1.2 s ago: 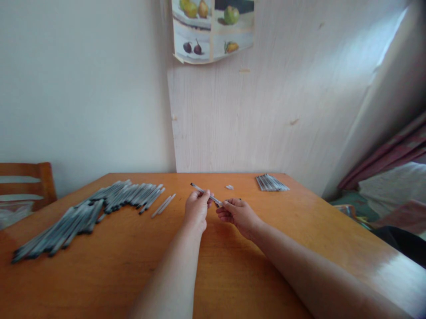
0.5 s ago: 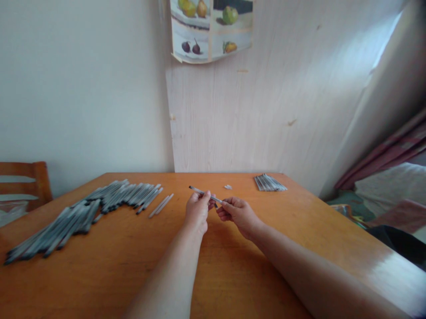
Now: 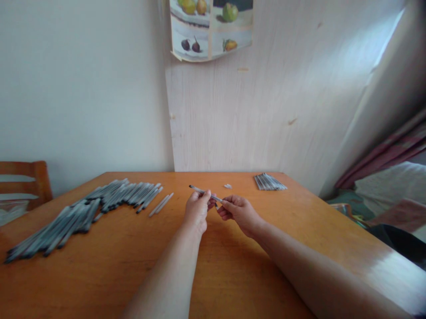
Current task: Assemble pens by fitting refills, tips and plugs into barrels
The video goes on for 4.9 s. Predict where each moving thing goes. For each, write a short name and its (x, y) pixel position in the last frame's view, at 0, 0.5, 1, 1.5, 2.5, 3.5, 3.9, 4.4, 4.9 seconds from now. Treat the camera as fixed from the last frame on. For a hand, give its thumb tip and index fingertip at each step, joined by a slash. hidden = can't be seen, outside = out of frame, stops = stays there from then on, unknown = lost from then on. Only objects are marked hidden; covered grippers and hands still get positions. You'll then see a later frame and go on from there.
assembled grey pen with black end: (206, 194) (207, 194) (207, 193) (205, 193) (208, 194) (265, 179) stops
left hand: (212, 190)/(209, 194) (212, 190)/(209, 193) (213, 190)/(209, 193) (209, 190)/(206, 192) (210, 193)/(209, 192) (203, 192)/(201, 192) stops
right hand: (221, 201)/(222, 205) (222, 201)/(223, 206) (222, 200)/(223, 205) (226, 196)/(226, 200) (225, 203)/(226, 205) (267, 183)/(267, 189) (266, 184)/(266, 188) stops

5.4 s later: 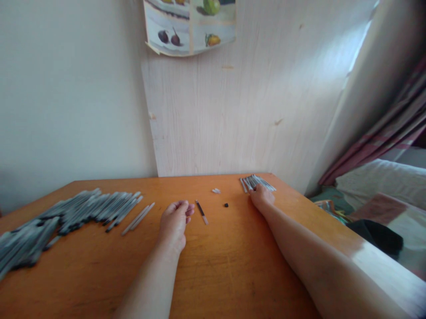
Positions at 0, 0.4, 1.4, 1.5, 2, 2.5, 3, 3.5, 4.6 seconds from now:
right hand: (251, 189)/(254, 192) (251, 190)/(253, 191) (253, 190)/(251, 194) (253, 190)/(251, 194) (254, 188)/(251, 192) (231, 191)/(227, 190) (210, 218)/(205, 218) (210, 213)/(212, 214) (204, 221)/(207, 220)

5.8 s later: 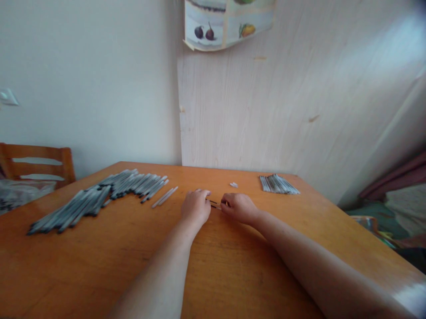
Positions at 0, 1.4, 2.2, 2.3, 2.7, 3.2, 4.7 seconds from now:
thin black ink refill: (214, 202) (206, 187) (223, 192) (222, 193) (230, 181) (242, 197) (256, 198)
translucent pen barrel: (169, 196) (169, 196) (169, 196) (169, 196) (169, 196) (170, 193) (180, 185)
left hand: (206, 200)/(210, 194) (206, 193)/(208, 191) (220, 198)/(220, 195) (214, 196)/(214, 193) (194, 191)/(193, 189) (172, 195)/(170, 192) (182, 184)/(180, 184)
right hand: (223, 204)/(223, 205) (246, 189)/(244, 191) (228, 183)/(226, 188) (231, 180)/(230, 185) (240, 172)/(237, 175) (258, 189)/(254, 190) (270, 190)/(266, 191)

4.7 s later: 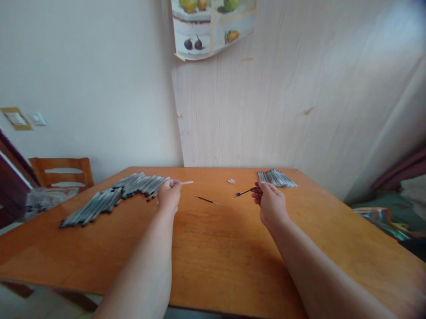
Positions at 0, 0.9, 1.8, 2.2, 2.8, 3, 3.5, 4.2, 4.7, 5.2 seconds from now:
thin black ink refill: (246, 191) (246, 189) (237, 194) (236, 196) (238, 196) (235, 197) (226, 203) hidden hidden hidden
translucent pen barrel: (180, 183) (206, 201) (213, 215) (212, 216) (213, 216) (213, 217) (212, 216) (212, 214) stops
left hand: (181, 183)/(179, 183) (212, 192)/(216, 191) (222, 210)/(228, 210) (224, 212)/(230, 212) (226, 214)/(231, 212) (225, 211)/(231, 211) (226, 208)/(229, 211) (225, 206)/(229, 207) (221, 203)/(225, 202) (220, 202)/(224, 202)
right hand: (259, 183)/(257, 185) (259, 180)/(258, 183) (251, 182)/(248, 185) (248, 183)/(248, 185) (249, 183)/(251, 181) (247, 185)/(247, 183) (232, 195)/(235, 195) (231, 198)/(227, 196) (251, 192)/(249, 186) (243, 203)/(238, 190)

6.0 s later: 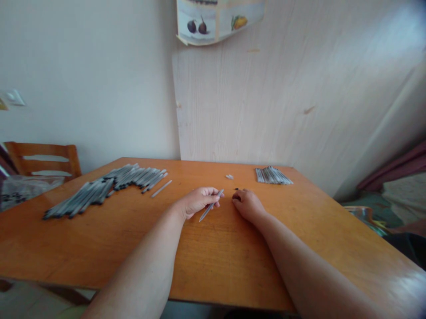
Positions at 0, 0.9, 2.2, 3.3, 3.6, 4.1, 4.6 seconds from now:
left hand: (221, 199)/(224, 198) (223, 202)/(227, 203) (225, 205)/(228, 206) (225, 204)/(225, 209) (225, 204)/(225, 208) (227, 208)/(232, 206) (226, 205)/(228, 208)
right hand: (235, 200)/(233, 200) (233, 193)/(233, 191) (231, 195)/(232, 194) (231, 195)/(229, 196) (231, 195)/(230, 198) (229, 194)/(234, 203) (232, 192)/(231, 197)

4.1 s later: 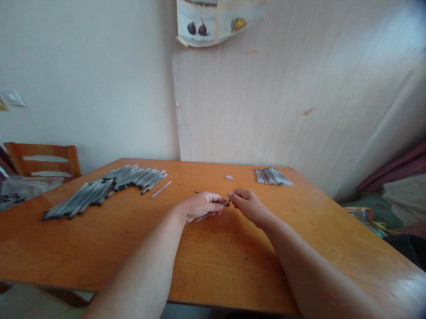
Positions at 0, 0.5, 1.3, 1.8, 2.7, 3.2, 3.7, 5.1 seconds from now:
left hand: (226, 209)/(231, 207) (226, 206)/(228, 209) (226, 208)/(229, 210) (226, 208)/(229, 210) (226, 206)/(226, 207) (224, 201)/(225, 208) (226, 198)/(224, 206) (225, 198)/(230, 204)
right hand: (228, 195)/(233, 204) (232, 192)/(230, 198) (230, 191)/(234, 207) (229, 195)/(234, 205) (229, 194)/(232, 202) (231, 191)/(233, 197) (232, 189)/(234, 196) (235, 187)/(236, 192)

